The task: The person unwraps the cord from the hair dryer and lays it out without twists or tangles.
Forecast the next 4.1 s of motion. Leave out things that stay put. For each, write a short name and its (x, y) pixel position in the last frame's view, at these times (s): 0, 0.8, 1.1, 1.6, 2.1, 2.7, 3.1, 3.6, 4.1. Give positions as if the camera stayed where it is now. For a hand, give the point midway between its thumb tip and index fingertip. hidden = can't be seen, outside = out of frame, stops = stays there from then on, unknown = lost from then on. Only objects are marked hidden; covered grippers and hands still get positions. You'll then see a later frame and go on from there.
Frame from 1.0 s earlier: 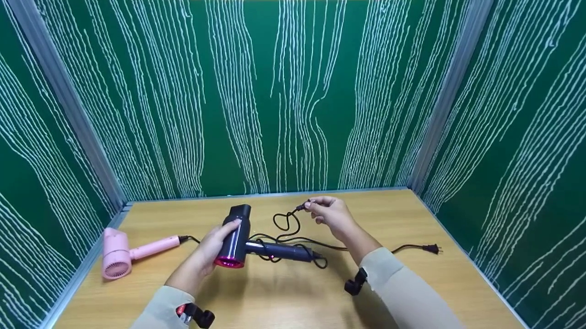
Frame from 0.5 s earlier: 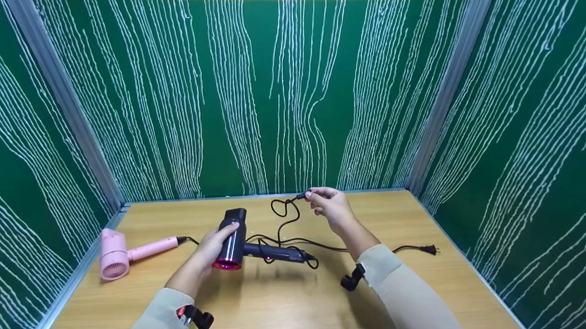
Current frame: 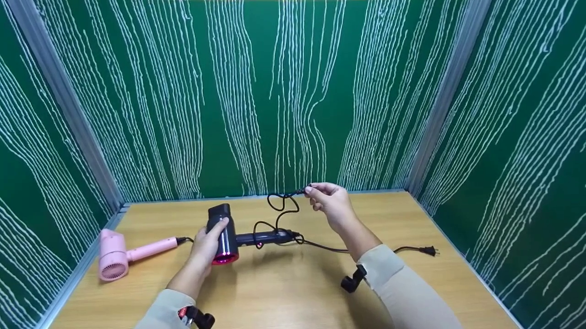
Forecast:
black and magenta hair dryer: (224, 238) (213, 230) (211, 228) (211, 226) (216, 225) (226, 237) (222, 237) (184, 241) (141, 262)
black hair dryer's power cord: (280, 215) (281, 225) (283, 228) (283, 232) (288, 234) (307, 237) (308, 229) (310, 223) (321, 226)
left hand: (231, 220) (214, 214) (211, 213) (212, 209) (217, 208) (239, 217) (237, 217) (197, 222) (148, 243)
right hand: (319, 187) (321, 193) (322, 197) (325, 204) (326, 206) (330, 202) (340, 187) (373, 174) (427, 176)

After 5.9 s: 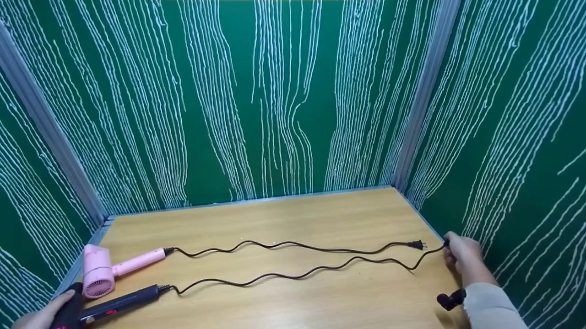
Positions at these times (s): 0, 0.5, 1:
right hand: (458, 237) (444, 236) (439, 238)

